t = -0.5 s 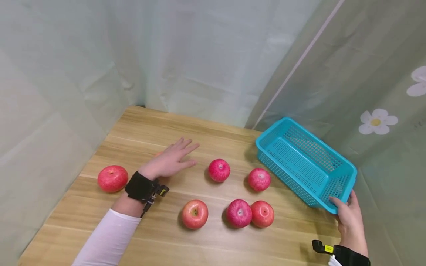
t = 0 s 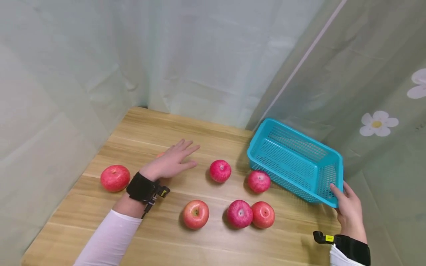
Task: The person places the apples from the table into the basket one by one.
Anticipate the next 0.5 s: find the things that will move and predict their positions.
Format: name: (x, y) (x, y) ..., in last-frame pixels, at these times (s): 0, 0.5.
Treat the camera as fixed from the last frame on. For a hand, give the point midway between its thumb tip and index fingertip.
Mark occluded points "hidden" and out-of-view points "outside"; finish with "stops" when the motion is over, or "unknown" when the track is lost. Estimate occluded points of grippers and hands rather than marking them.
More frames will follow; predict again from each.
turquoise plastic basket: (296, 162) (287, 153)
right hand: (332, 182) (325, 169)

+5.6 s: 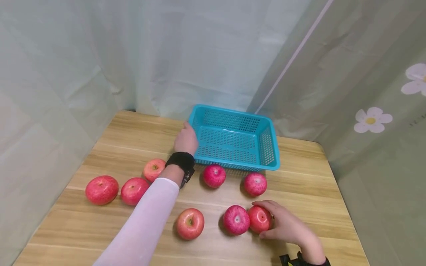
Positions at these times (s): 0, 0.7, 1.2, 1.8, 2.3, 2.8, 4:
coral red apple: (260, 219) (260, 219) (263, 217) (269, 211) (268, 205) (268, 196) (257, 151)
right hand: (248, 221) (247, 221) (251, 219) (258, 213) (257, 207) (256, 199) (245, 153)

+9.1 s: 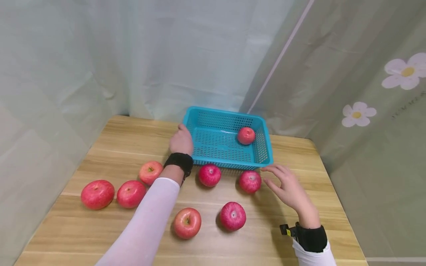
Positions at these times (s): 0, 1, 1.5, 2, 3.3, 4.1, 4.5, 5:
pinkish red apple: (250, 182) (250, 182) (250, 182) (251, 182) (252, 182) (261, 182) (266, 183) (261, 176)
right hand: (257, 176) (240, 186) (236, 185) (235, 185) (238, 181) (248, 179) (252, 178) (248, 168)

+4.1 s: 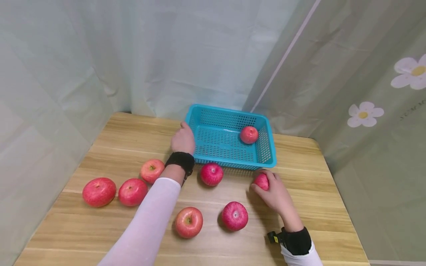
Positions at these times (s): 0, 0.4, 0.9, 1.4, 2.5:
pinkish red apple: (263, 182) (268, 183) (263, 176) (261, 153) (250, 153)
right hand: (250, 178) (254, 178) (250, 167) (250, 143) (236, 153)

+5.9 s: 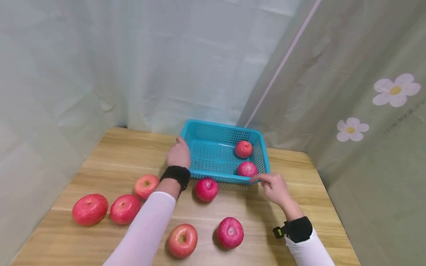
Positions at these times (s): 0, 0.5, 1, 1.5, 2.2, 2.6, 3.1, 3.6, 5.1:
right hand: (252, 181) (248, 188) (232, 204) (220, 224) (213, 241) stops

